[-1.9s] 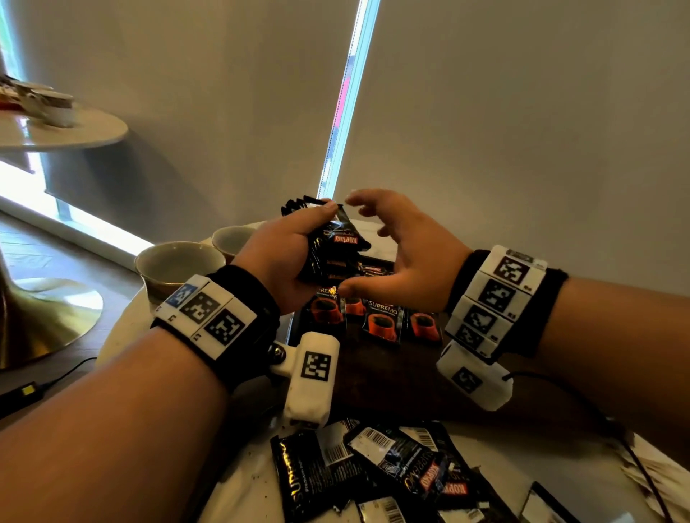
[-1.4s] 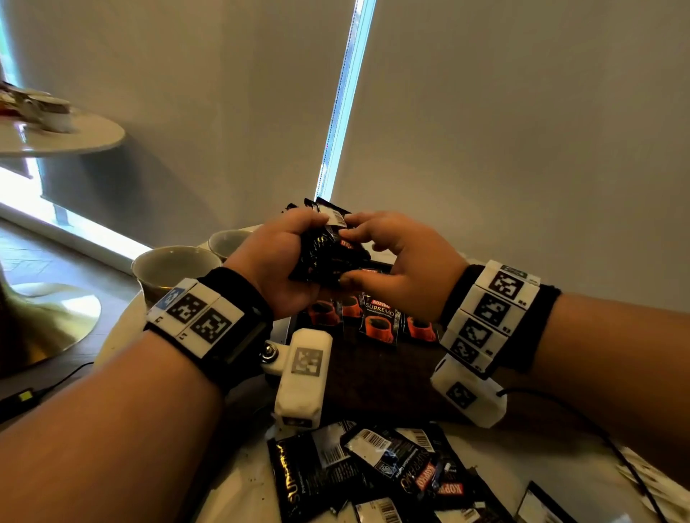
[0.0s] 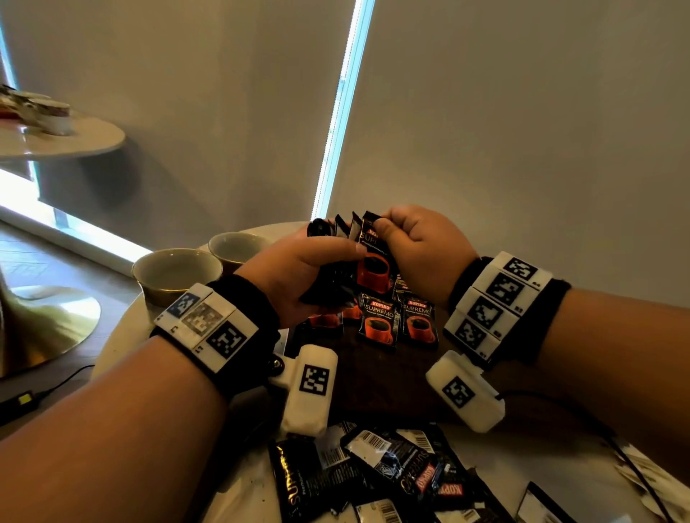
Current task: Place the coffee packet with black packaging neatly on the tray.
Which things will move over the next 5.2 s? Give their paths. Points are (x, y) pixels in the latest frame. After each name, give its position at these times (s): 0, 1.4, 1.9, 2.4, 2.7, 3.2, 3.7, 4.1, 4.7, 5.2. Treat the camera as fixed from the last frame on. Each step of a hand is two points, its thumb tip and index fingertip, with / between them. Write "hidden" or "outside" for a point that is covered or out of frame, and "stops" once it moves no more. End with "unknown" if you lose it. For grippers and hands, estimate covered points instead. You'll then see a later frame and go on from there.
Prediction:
bunch of black coffee packets: (332, 259) (298, 230) (303, 233) (308, 237) (315, 246) (313, 255) (321, 267) (320, 269) (293, 229) (288, 231)
black coffee packet: (374, 259) (360, 291) (344, 305) (343, 316) stops
black coffee packet: hidden hidden hidden hidden (320, 231) (361, 224) (354, 243) (354, 249) (358, 280) (321, 307)
left hand: (363, 253)/(368, 252) (303, 208)/(319, 211) (308, 212)/(324, 216) (311, 213)/(324, 220) (321, 221)/(336, 228) (334, 210)/(339, 231) (344, 253)/(356, 249) (345, 253)/(357, 248) (304, 187)/(303, 196) (302, 193)/(293, 189)
right hand: (374, 219)/(372, 241) (355, 313)/(355, 271) (343, 335)/(339, 291) (342, 321)/(344, 274) (351, 272)/(352, 209) (382, 219)/(373, 236) (365, 245)/(375, 211) (347, 281)/(353, 237) (358, 307)/(354, 264) (317, 341)/(308, 286)

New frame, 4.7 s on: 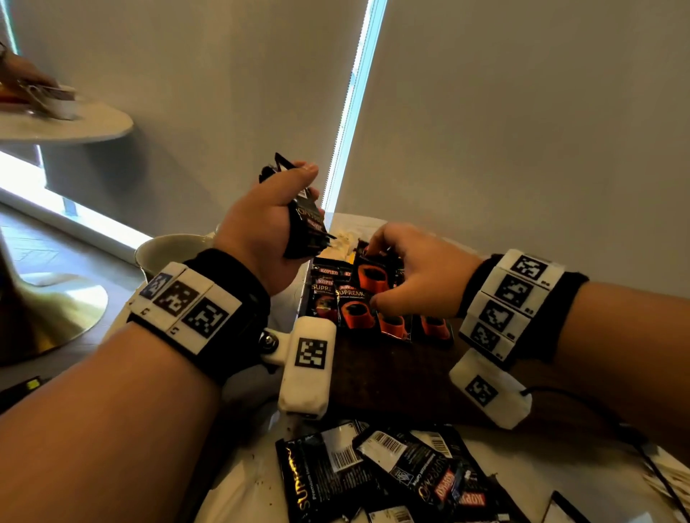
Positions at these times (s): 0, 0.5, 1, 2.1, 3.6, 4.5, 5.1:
bunch of black coffee packets: (304, 216) (299, 218) (303, 221) (334, 248) (333, 267) (314, 232) (313, 235)
black coffee packet: (373, 271) (331, 299) (329, 302) (331, 324) stops
black coffee packet: hidden hidden hidden (351, 226) (373, 265) (360, 321) (356, 321)
left hand: (317, 170)/(315, 181) (315, 178)/(305, 174) (317, 172)/(306, 177) (342, 228)/(359, 211) (361, 236)/(370, 234) (319, 174)/(318, 190) (318, 176)/(318, 194)
right hand: (371, 300)/(367, 254) (327, 335)/(318, 277) (325, 336)/(314, 282) (376, 260)/(363, 213) (365, 301)/(372, 254) (357, 354)/(357, 311) (343, 353)/(358, 318)

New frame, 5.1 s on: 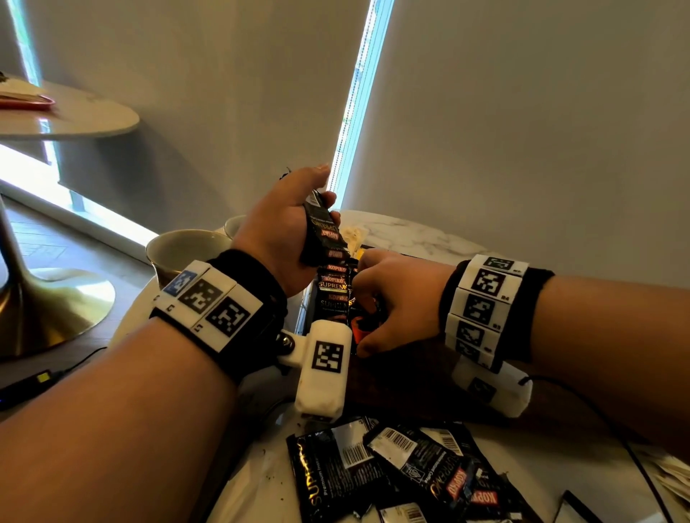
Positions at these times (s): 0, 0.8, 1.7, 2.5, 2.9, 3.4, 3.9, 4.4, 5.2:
bunch of black coffee packets: (322, 231) (351, 252) (351, 269) (356, 266) (344, 264) (342, 262) (341, 265) (355, 262) (356, 263)
black coffee packet: hidden (372, 235) (415, 232) (413, 265) (426, 303) (405, 317) (405, 316) (406, 326) (406, 326)
left hand: (328, 171)/(327, 189) (362, 235)/(375, 218) (382, 209)/(378, 228) (390, 237)/(392, 242) (365, 210)/(367, 226) (363, 206)/(356, 226) (365, 213)/(355, 228) (350, 242)/(370, 223) (367, 224)/(376, 225)
right hand: (352, 349)/(367, 315) (417, 271)/(406, 231) (427, 230)/(423, 230) (411, 305)/(414, 258) (423, 331)/(423, 288) (405, 350)/(405, 306) (402, 343)/(397, 298) (410, 322)/(407, 283) (403, 267)/(388, 244)

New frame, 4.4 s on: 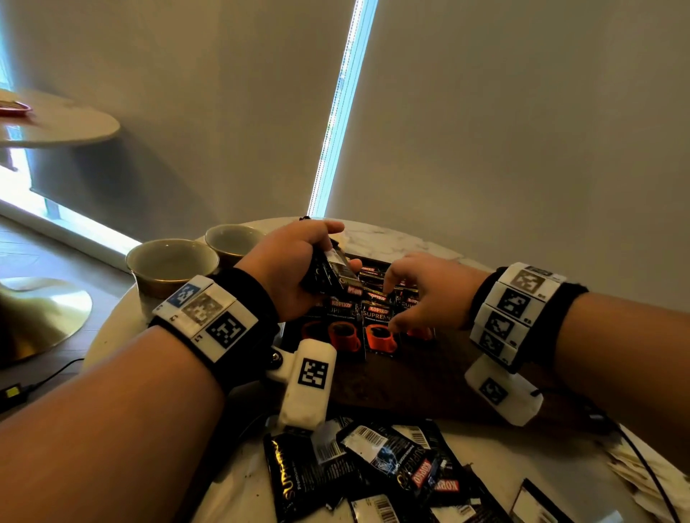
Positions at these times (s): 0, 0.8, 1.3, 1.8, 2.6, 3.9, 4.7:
black coffee packet: hidden (351, 257) (373, 250) (359, 261) (426, 291) (419, 328) (420, 334)
left hand: (327, 250)/(347, 232) (343, 233)/(352, 235) (363, 225)/(368, 239) (355, 245)/(360, 249) (348, 228)/(347, 237) (332, 246)/(341, 236) (352, 259)/(364, 245)
right hand: (385, 326)/(382, 289) (376, 274)/(362, 253) (398, 226)/(401, 255) (360, 293)/(365, 257) (425, 323)/(422, 283) (420, 349)/(412, 311) (385, 303)/(395, 239)

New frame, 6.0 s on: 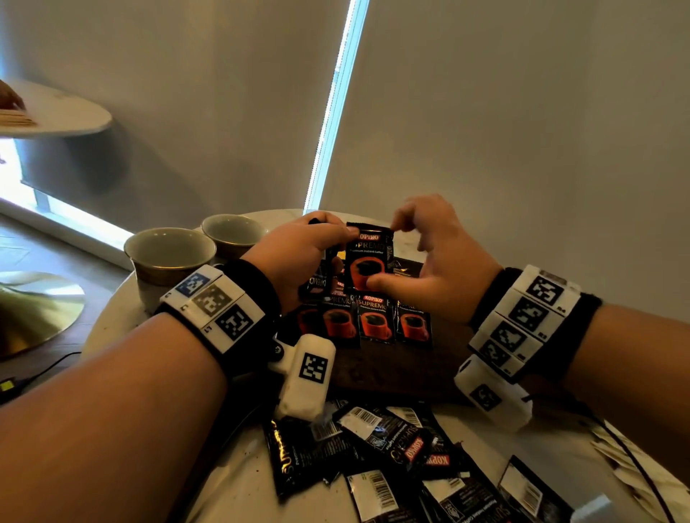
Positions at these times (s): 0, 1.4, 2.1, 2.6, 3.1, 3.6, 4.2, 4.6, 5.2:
bunch of black coffee packets: (320, 270) (317, 258) (318, 256) (330, 255) (332, 257) (326, 270) (331, 270) (329, 264) (319, 253)
black coffee packet: (368, 260) (377, 314) (375, 317) stops
black coffee packet: hidden hidden hidden (343, 250) (346, 254) (370, 254) (368, 263) (410, 267) (423, 321)
left hand: (354, 233)/(349, 240) (335, 200)/(341, 225) (314, 229)/(339, 224) (335, 237)/(355, 220) (340, 236)/(350, 224) (367, 228)/(369, 236) (358, 239)/(357, 236) (345, 213)/(351, 233) (321, 218)/(346, 228)
right hand: (371, 277)/(390, 229) (379, 347)/(374, 303) (374, 339)/(369, 300) (393, 263)/(377, 266) (373, 270)/(360, 255) (393, 225)/(393, 245) (366, 300)/(374, 256) (404, 299)/(414, 261) (417, 352)/(412, 308)

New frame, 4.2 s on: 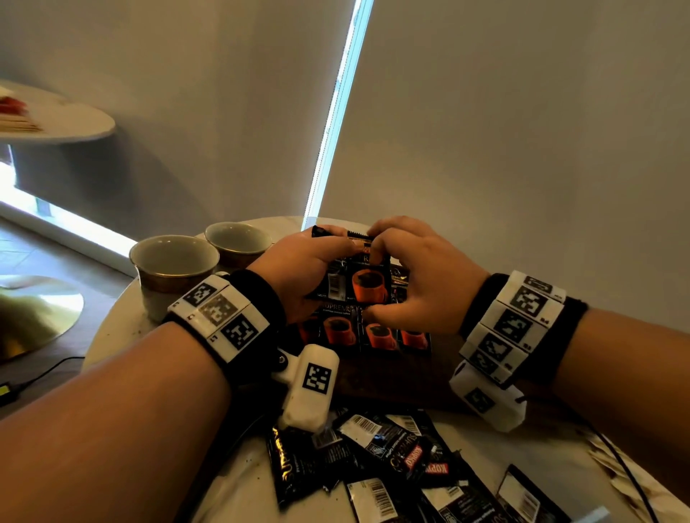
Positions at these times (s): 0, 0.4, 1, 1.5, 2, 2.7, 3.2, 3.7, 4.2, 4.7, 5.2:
bunch of black coffee packets: (332, 278) (330, 272) (320, 262) (322, 261) (330, 265) (336, 266) (329, 274) (324, 278) (322, 279) (297, 236) (276, 218)
black coffee packet: (369, 273) (410, 276) (422, 329) (422, 334) (417, 346) (417, 346) (417, 346) (417, 346) (417, 346) (417, 346) hidden
black coffee packet: hidden hidden hidden hidden (334, 267) (347, 265) (364, 250) (359, 276) (360, 276) (363, 289) (322, 319)
left hand: (359, 248)/(358, 245) (346, 222)/(352, 242) (322, 227)/(347, 237) (316, 234)/(351, 238) (324, 244)/(354, 237) (337, 239)/(358, 238) (353, 247)/(364, 235) (362, 253)/(363, 236) (355, 253)/(355, 249) (307, 209)/(328, 207) (276, 201)/(321, 187)
right hand: (366, 309)/(374, 265) (404, 307)/(414, 270) (416, 360)/(412, 316) (413, 361)/(406, 319) (403, 326)/(409, 295) (363, 293)/(356, 273) (354, 284)/(358, 275) (386, 267)/(374, 265) (367, 281)/(380, 255) (351, 314)/(363, 275) (305, 347)/(302, 294)

